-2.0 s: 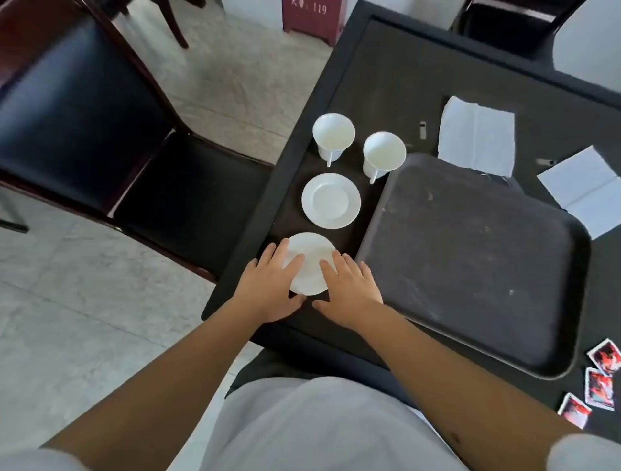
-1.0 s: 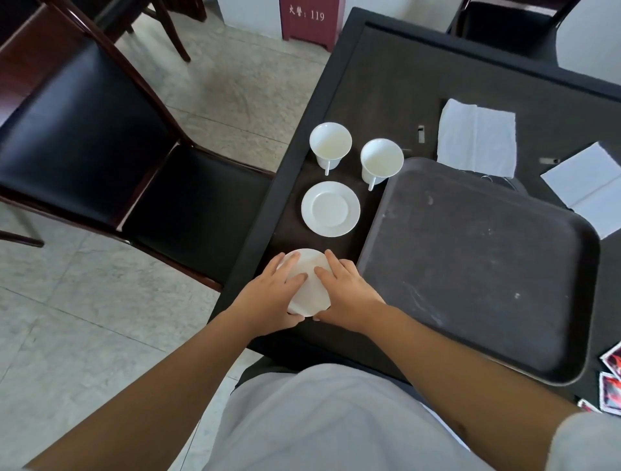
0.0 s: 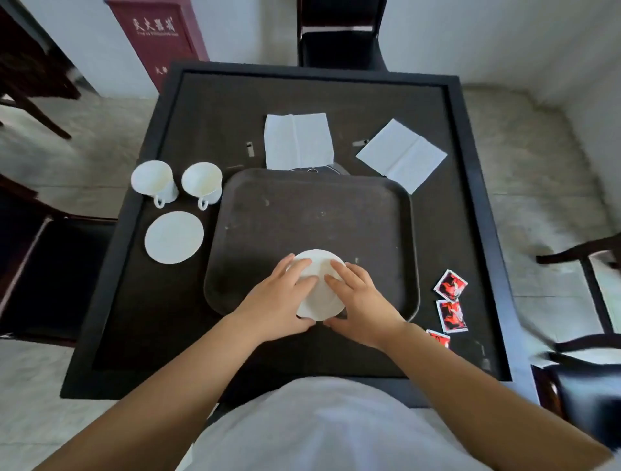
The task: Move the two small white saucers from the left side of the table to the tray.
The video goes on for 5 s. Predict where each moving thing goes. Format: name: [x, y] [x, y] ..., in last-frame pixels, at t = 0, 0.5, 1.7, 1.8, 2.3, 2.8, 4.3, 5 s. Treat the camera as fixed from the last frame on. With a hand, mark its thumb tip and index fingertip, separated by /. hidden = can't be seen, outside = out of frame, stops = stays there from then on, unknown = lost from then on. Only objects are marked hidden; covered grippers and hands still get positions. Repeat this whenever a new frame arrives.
small white saucer: [317, 285] [355, 236] [357, 216] stops
left hand: [314, 317]/[314, 279] [350, 262]/[348, 236] [353, 241]/[354, 213] [354, 239]/[355, 213] [347, 250]/[343, 211] [294, 302]/[281, 255] [166, 265]/[159, 230] [175, 261]/[173, 224]
right hand: [323, 317]/[325, 273] [359, 267]/[362, 233] [361, 240]/[366, 212] [361, 240]/[367, 213] [352, 258]/[366, 218] [316, 306]/[330, 257] [173, 270]/[179, 224] [177, 266]/[189, 219]

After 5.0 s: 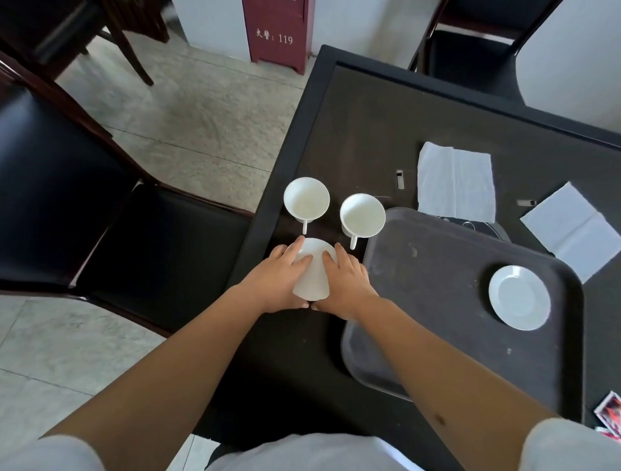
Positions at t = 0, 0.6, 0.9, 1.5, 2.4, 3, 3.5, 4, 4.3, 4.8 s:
small white saucer: [312, 269] [319, 307] [356, 338] [461, 368] [440, 271] [430, 265] stops
left hand: [310, 301]/[310, 253] [319, 349]/[315, 289] [349, 380]/[353, 318] [455, 410]/[459, 349] [429, 301]/[436, 256] [421, 298]/[423, 250] [426, 299]/[427, 246] [436, 348]/[426, 290] [432, 376]/[419, 314] [354, 346]/[340, 293]
right hand: [308, 305]/[325, 250] [318, 352]/[329, 281] [352, 386]/[369, 311] [451, 415]/[477, 338] [436, 301]/[450, 256] [428, 293]/[443, 256] [430, 305]/[452, 256] [453, 359]/[476, 303] [445, 384]/[470, 323] [371, 348]/[384, 296]

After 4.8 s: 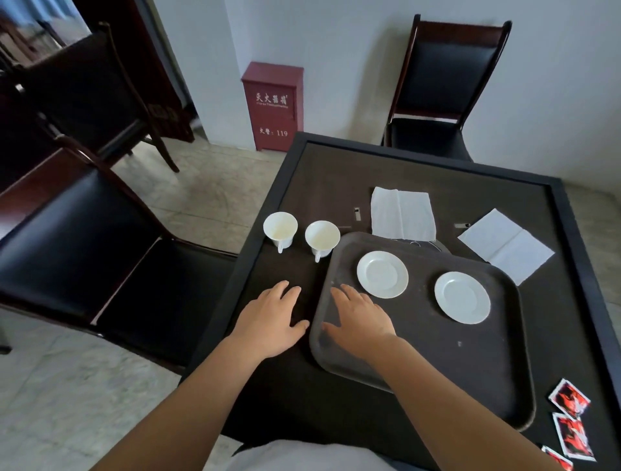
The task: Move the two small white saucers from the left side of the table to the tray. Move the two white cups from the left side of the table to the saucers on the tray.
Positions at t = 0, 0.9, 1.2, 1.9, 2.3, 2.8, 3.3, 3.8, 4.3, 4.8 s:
white cup with handle: [280, 229] [279, 228] [282, 230] [276, 239] [281, 266] [342, 311] [470, 349] [499, 325] [480, 292] [478, 286]
left hand: [307, 317]/[298, 281] [274, 238]/[271, 212] [280, 242]/[278, 212] [276, 253]/[272, 218] [279, 287]/[273, 239] [342, 339]/[332, 280] [479, 382]/[463, 315] [512, 350]/[494, 294] [488, 312]/[475, 271] [484, 308]/[493, 265]
right hand: [322, 321]/[332, 283] [277, 242]/[285, 225] [280, 243]/[287, 217] [271, 255]/[280, 221] [272, 289]/[285, 249] [338, 341]/[353, 291] [478, 386]/[486, 332] [507, 352]/[514, 306] [484, 308]/[490, 275] [479, 306]/[486, 274]

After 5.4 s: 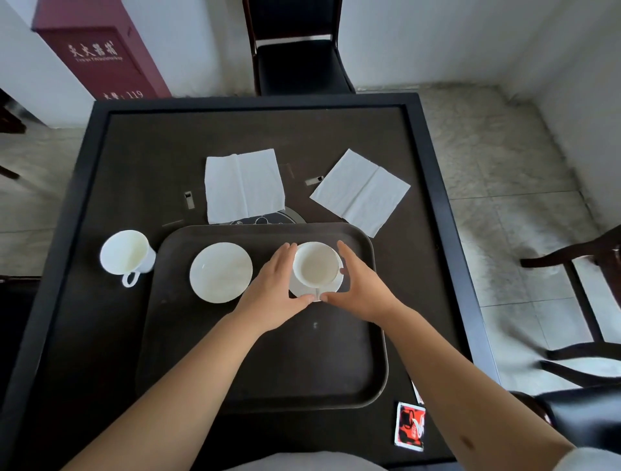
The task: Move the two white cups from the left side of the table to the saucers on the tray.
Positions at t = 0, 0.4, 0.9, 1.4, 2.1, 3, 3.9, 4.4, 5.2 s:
white cup with handle: [127, 253] [127, 253] [127, 253] [127, 253] [125, 252] [128, 246] [144, 301] [198, 292] [209, 261]
left hand: [313, 296]/[295, 243] [284, 331]/[268, 288] [193, 403]/[190, 350] [77, 371]/[73, 325] [102, 271]/[98, 243] [117, 270]/[105, 228] [137, 335]/[116, 277] [191, 325]/[182, 266] [204, 282]/[199, 241]
right hand: [318, 296]/[337, 241] [329, 331]/[342, 297] [233, 408]/[254, 342] [123, 370]/[145, 331] [122, 272]/[140, 244] [121, 271]/[139, 225] [140, 338]/[154, 281] [194, 328]/[213, 270] [207, 285]/[223, 243]

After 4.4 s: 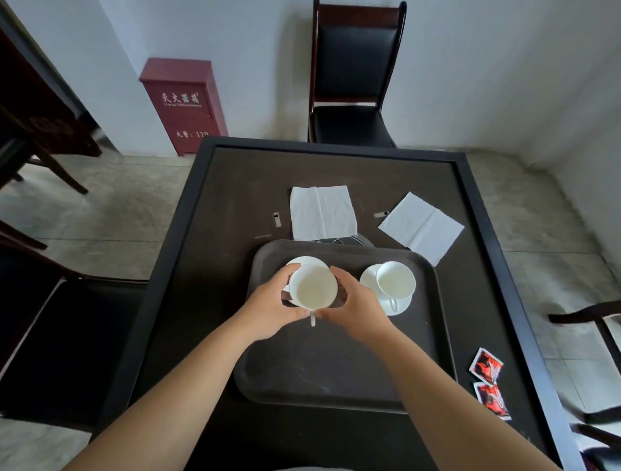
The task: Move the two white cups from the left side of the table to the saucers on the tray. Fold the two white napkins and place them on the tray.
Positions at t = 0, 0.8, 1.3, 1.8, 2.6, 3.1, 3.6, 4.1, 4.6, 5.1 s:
white cup with handle: [313, 287] [306, 269] stops
left hand: [311, 312]/[304, 264] [304, 285]/[299, 251] [303, 291]/[300, 254] [306, 290]/[287, 252] [317, 366]/[303, 310] [401, 363]/[383, 309] [454, 280]/[432, 249] [432, 229]/[418, 228] [425, 235]/[404, 211] [405, 234]/[410, 204]
right hand: [314, 315]/[325, 271] [306, 288]/[317, 255] [306, 293]/[316, 257] [313, 300]/[333, 256] [354, 372]/[373, 322] [419, 371]/[436, 323] [457, 293]/[465, 263] [439, 235]/[439, 217] [431, 230]/[426, 208] [437, 225]/[435, 209]

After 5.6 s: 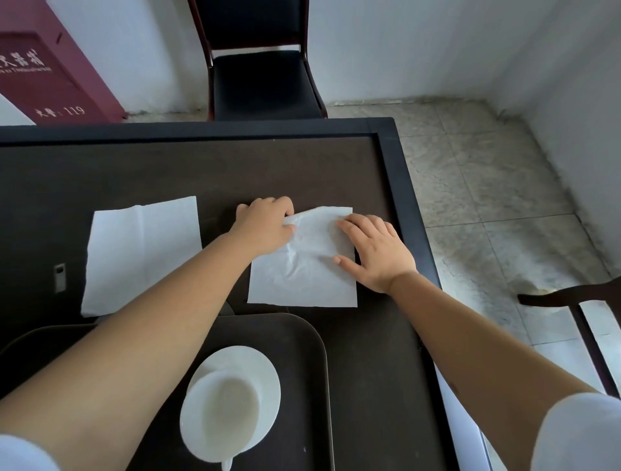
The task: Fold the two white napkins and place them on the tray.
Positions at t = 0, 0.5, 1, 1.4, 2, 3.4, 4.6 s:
white paper napkin: [305, 257] [308, 271] [301, 282] [297, 284] [179, 447] outside outside
left hand: [291, 222]/[290, 217] [282, 266]/[285, 263] [282, 260]/[284, 247] [281, 262]/[280, 268] [196, 409]/[181, 427] outside outside
right hand: [336, 253]/[343, 222] [366, 234]/[358, 216] [334, 258]/[343, 227] [340, 256]/[339, 230] [256, 442]/[280, 336] outside outside

